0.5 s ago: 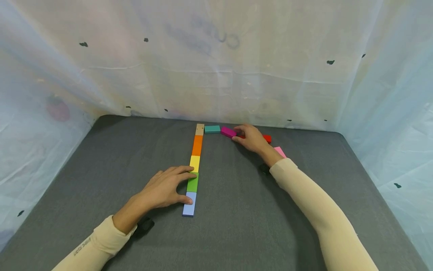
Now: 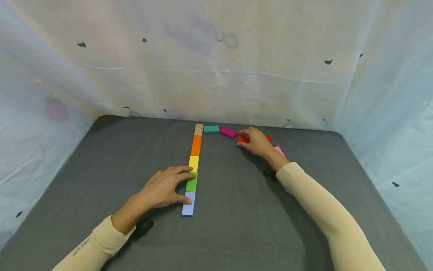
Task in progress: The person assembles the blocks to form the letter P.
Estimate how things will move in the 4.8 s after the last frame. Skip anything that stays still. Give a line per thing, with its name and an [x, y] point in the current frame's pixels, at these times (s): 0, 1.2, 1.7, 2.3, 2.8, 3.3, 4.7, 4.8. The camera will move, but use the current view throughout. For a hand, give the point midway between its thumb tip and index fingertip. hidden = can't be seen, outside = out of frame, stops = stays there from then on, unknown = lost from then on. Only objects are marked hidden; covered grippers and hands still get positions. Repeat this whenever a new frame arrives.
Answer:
right hand: [235, 138] [242, 146] [240, 146] [239, 146] [236, 145] stops

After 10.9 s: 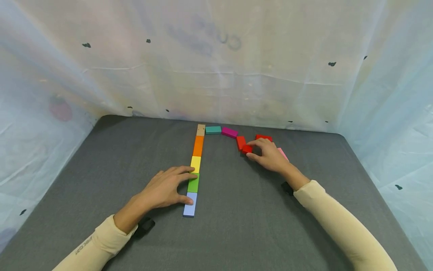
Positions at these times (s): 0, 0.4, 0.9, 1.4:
small red block: [247, 149] [237, 150] [224, 151] [216, 154]
right hand: [244, 150] [234, 151] [221, 152] [212, 155]

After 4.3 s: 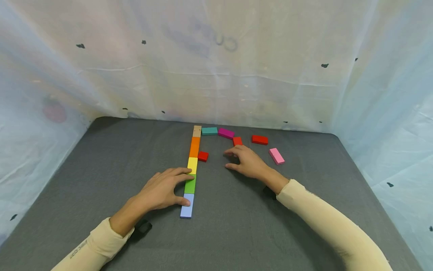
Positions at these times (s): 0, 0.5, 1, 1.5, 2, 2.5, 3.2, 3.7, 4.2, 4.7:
pink block: [277, 156] [277, 156] [276, 156] [276, 155] [276, 156] [276, 156] [275, 156] [270, 154] [264, 155] [256, 155]
right hand: [223, 160] [257, 158] [275, 159] [276, 159] [276, 158] [277, 159] [277, 158] [271, 157] [265, 157] [257, 157]

